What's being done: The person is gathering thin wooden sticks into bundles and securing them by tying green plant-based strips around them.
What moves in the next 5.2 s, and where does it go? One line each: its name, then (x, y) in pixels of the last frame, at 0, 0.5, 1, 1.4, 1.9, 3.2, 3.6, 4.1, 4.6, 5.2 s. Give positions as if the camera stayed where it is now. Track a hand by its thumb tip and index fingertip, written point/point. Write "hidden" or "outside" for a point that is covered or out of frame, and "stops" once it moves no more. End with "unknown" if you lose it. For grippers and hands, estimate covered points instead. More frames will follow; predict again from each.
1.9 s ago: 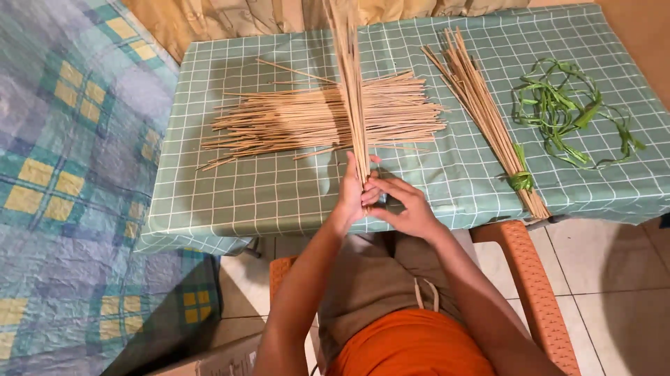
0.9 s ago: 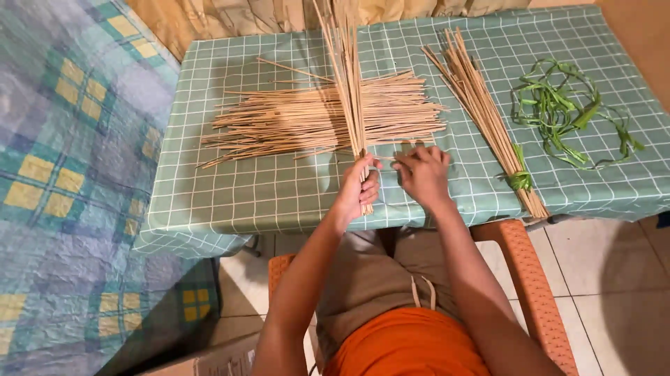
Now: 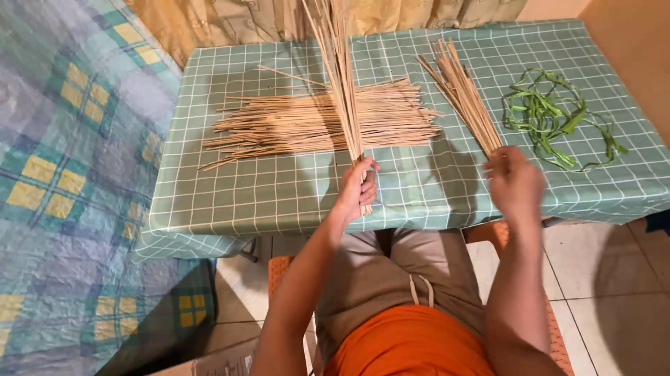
untied bundle of thin wooden sticks: (345, 102) (346, 92) (333, 105) (334, 107) (339, 109) (344, 101) (346, 102) (335, 105) (332, 108) (347, 105)
left hand: (371, 159)/(378, 170) (382, 159)/(377, 174) (364, 154)/(367, 176) (359, 154)/(366, 170) (362, 154)/(368, 171) (363, 153)/(372, 168) (371, 156)/(378, 167) (371, 160)/(369, 177) (358, 153)/(367, 168) (336, 150)/(372, 167)
right hand: (498, 160)/(492, 157) (377, 198)/(375, 198) (375, 240)/(377, 199) (374, 236)/(377, 202) (369, 229)/(376, 203) (426, 154)/(421, 134) (423, 168)/(418, 152) (362, 211)/(366, 175) (368, 225)/(372, 172) (362, 219)/(364, 179)

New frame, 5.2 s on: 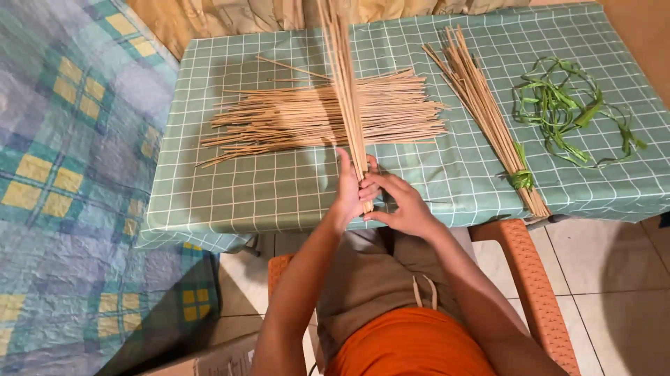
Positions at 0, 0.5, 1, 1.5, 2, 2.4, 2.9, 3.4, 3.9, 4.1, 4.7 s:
untied bundle of thin wooden sticks: (349, 99) (347, 98) (349, 99) (341, 94) (342, 95) (334, 100) (330, 106) (343, 102) (354, 100) (360, 99) (361, 97)
left hand: (337, 147)/(375, 164) (344, 147)/(372, 169) (347, 147)/(373, 170) (342, 147)/(371, 167) (373, 153)/(373, 171) (367, 151)/(378, 169) (355, 148)/(366, 162) (360, 147)/(375, 162) (348, 146)/(376, 162) stops
right hand: (364, 219)/(366, 177) (407, 155)/(398, 145) (421, 144)/(415, 131) (430, 150)/(428, 135) (370, 176)/(371, 172) (374, 200)/(373, 163) (372, 229)/(366, 170) (366, 218)/(366, 170) (367, 218)/(367, 172) (368, 215)/(366, 173) (412, 151)/(406, 139)

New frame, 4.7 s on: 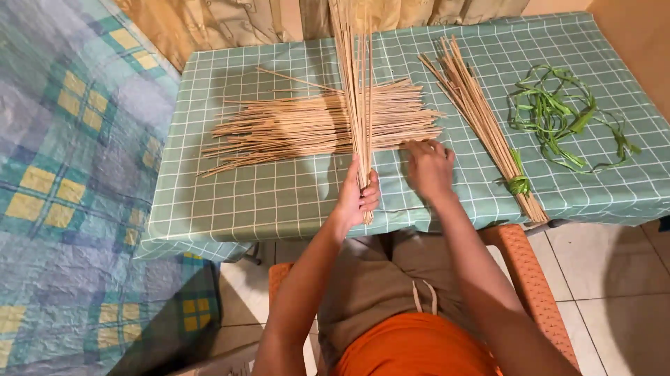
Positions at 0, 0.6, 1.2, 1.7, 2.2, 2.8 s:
untied bundle of thin wooden sticks: (359, 107) (359, 106) (351, 107) (365, 110) (357, 112) (354, 122)
thin wooden stick: hidden (379, 159) (432, 107) (385, 120) hidden hidden
left hand: (352, 154)/(374, 179) (351, 154)/(375, 179) (373, 170)/(375, 177) (389, 170)/(379, 182) (379, 174)/(370, 183) (374, 164)/(370, 188)
right hand: (410, 159)/(404, 147) (441, 178)/(442, 152) (448, 167)/(442, 158) (376, 202)/(378, 199) (372, 203)/(377, 198) (366, 231)/(372, 189)

